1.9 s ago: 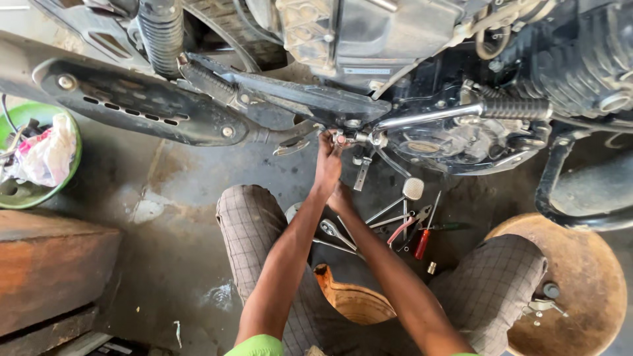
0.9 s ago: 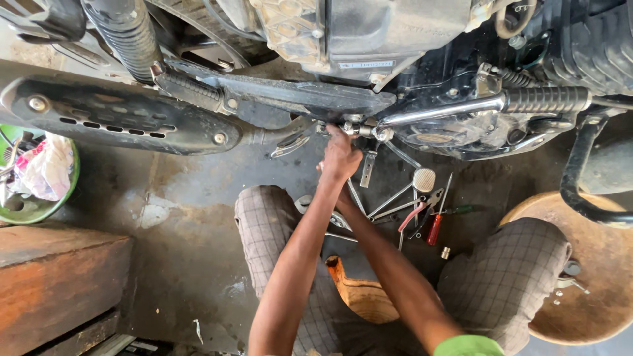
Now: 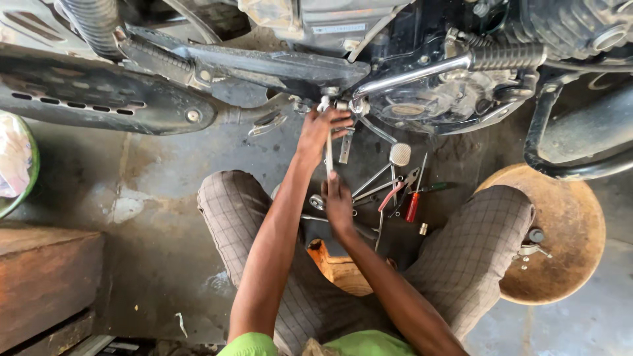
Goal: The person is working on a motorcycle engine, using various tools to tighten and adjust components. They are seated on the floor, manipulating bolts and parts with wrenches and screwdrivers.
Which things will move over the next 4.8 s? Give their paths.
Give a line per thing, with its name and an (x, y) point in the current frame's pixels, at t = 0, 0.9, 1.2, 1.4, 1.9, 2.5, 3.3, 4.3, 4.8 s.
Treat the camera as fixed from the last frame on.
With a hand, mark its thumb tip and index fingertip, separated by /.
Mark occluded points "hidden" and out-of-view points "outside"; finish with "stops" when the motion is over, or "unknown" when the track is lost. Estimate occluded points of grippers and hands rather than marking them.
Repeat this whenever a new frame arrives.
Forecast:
thick steel sliding T-bar handle: (329, 153) (322, 247) (331, 242) (382, 271) (363, 258) (311, 253) (349, 221) (328, 256) (318, 263)
short chrome socket: (341, 105) (314, 121) (294, 117) (316, 151) (326, 173) (270, 174) (274, 182) (266, 198) (261, 207)
left hand: (331, 103)/(335, 101) (308, 106)/(311, 106) (307, 123)/(311, 118) (314, 170)/(333, 153) (347, 182)/(337, 164) (287, 168)/(271, 158) (250, 155)/(297, 149) (274, 181)/(305, 171) (244, 153)/(269, 189)
right hand: (330, 172)/(323, 192) (332, 260)/(342, 263) (342, 264)/(345, 267) (392, 274)/(377, 290) (376, 252)/(370, 267) (342, 235)/(342, 260) (371, 207)/(377, 235) (364, 231)/(370, 262) (355, 238)/(363, 266)

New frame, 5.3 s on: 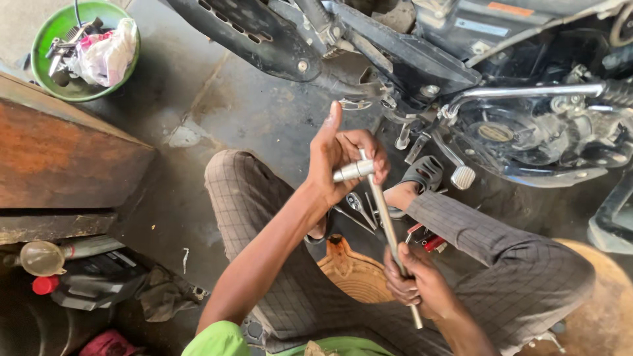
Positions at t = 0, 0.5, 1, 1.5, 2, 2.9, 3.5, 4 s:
thick steel sliding T-bar handle: (389, 232) (365, 194) (330, 133) stops
slim T-handle socket wrench: (354, 220) (354, 220) (354, 220) (354, 220) (345, 217) (358, 197) (365, 110) (373, 90)
left hand: (329, 105)/(363, 159) (335, 131)/(326, 125) (337, 132)/(324, 126) (361, 137)/(351, 126) (354, 133)/(344, 128) (309, 120)/(308, 119) (319, 94)/(320, 89) (332, 56)/(324, 54)
right hand: (408, 246)/(401, 274) (362, 196)/(363, 203) (351, 196)/(353, 193) (367, 247)/(370, 245) (357, 221)/(357, 214) (361, 188)/(364, 186) (402, 106)/(393, 109) (410, 98)/(399, 99)

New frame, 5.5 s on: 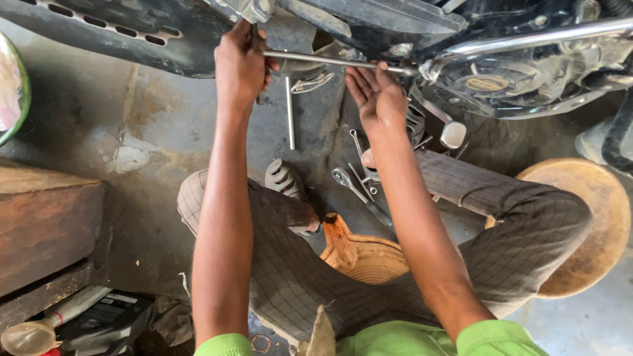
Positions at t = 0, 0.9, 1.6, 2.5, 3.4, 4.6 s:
slim T-handle socket wrench: (334, 61) (337, 46) hidden hidden (344, 46) (338, 56)
slim T-handle socket wrench: (424, 141) (424, 141) (424, 141) (424, 141) (376, 191) (263, 145)
left hand: (258, 30)/(266, 32) (255, 26)/(263, 44) (226, 55)/(241, 69) (235, 55)/(254, 60) (250, 34)/(266, 31) (253, 39)/(270, 43)
right hand: (386, 65)/(372, 66) (380, 86)/(371, 86) (368, 199)/(371, 198) (370, 169)/(382, 183) (370, 184)/(365, 185) (228, 286)/(238, 211)

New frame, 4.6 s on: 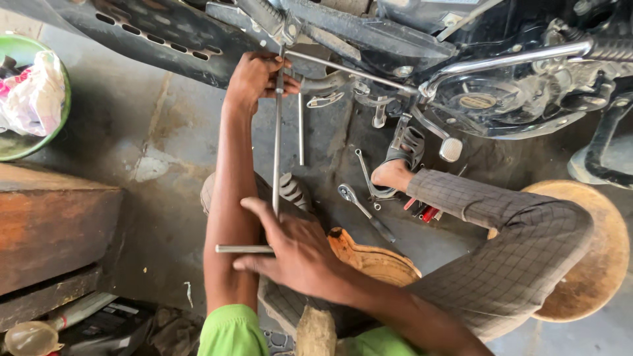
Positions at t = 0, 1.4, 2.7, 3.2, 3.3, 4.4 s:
slim T-handle socket wrench: (348, 70) (361, 70) (349, 72) (342, 84) (294, 107) (315, 159)
slim T-handle socket wrench: (278, 148) (293, 135) (301, 242) (389, 230) (398, 227) (299, 178)
left hand: (275, 60)/(289, 64) (274, 39)/(308, 42) (277, 48)/(298, 51) (279, 64)/(284, 68) (269, 86)/(277, 82) (321, 232)/(322, 227)
right hand: (242, 265)/(255, 198) (247, 233)/(291, 241) (318, 336)/(343, 324) (394, 247)/(400, 243) (402, 243)/(408, 237) (371, 196)/(371, 189)

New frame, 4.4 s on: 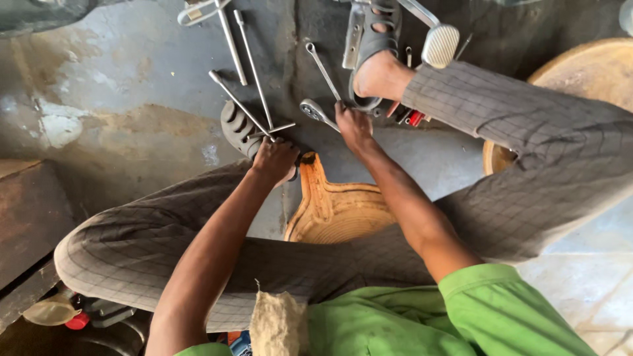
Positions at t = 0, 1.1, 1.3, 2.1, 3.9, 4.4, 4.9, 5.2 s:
slim T-handle socket wrench: (242, 107) (272, 80) stops
left hand: (290, 160)/(291, 153) (328, 49)/(329, 60) outside outside outside outside outside outside
right hand: (342, 106)/(341, 96) (357, 121)/(365, 100) (380, 132)/(393, 105) (423, 109)/(430, 93) unknown

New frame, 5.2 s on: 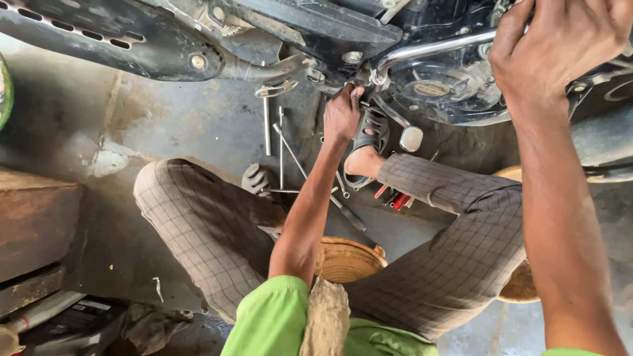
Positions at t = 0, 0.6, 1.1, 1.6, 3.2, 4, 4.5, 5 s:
small open-end spanner: (358, 79) (362, 82) (364, 84) (372, 85) hidden (375, 71) (375, 75) (374, 79)
left hand: (360, 88)/(356, 91) (358, 91)/(358, 95) (359, 87)/(362, 98) (367, 83)/(367, 97) (364, 74)/(361, 85) (373, 56)/(376, 76) (366, 72)/(363, 75) (371, 68)/(373, 81)
right hand: (537, 12)/(534, 11) (536, 32)/(542, 37) (561, 36)/(566, 20) (566, 24)/(567, 11) unknown

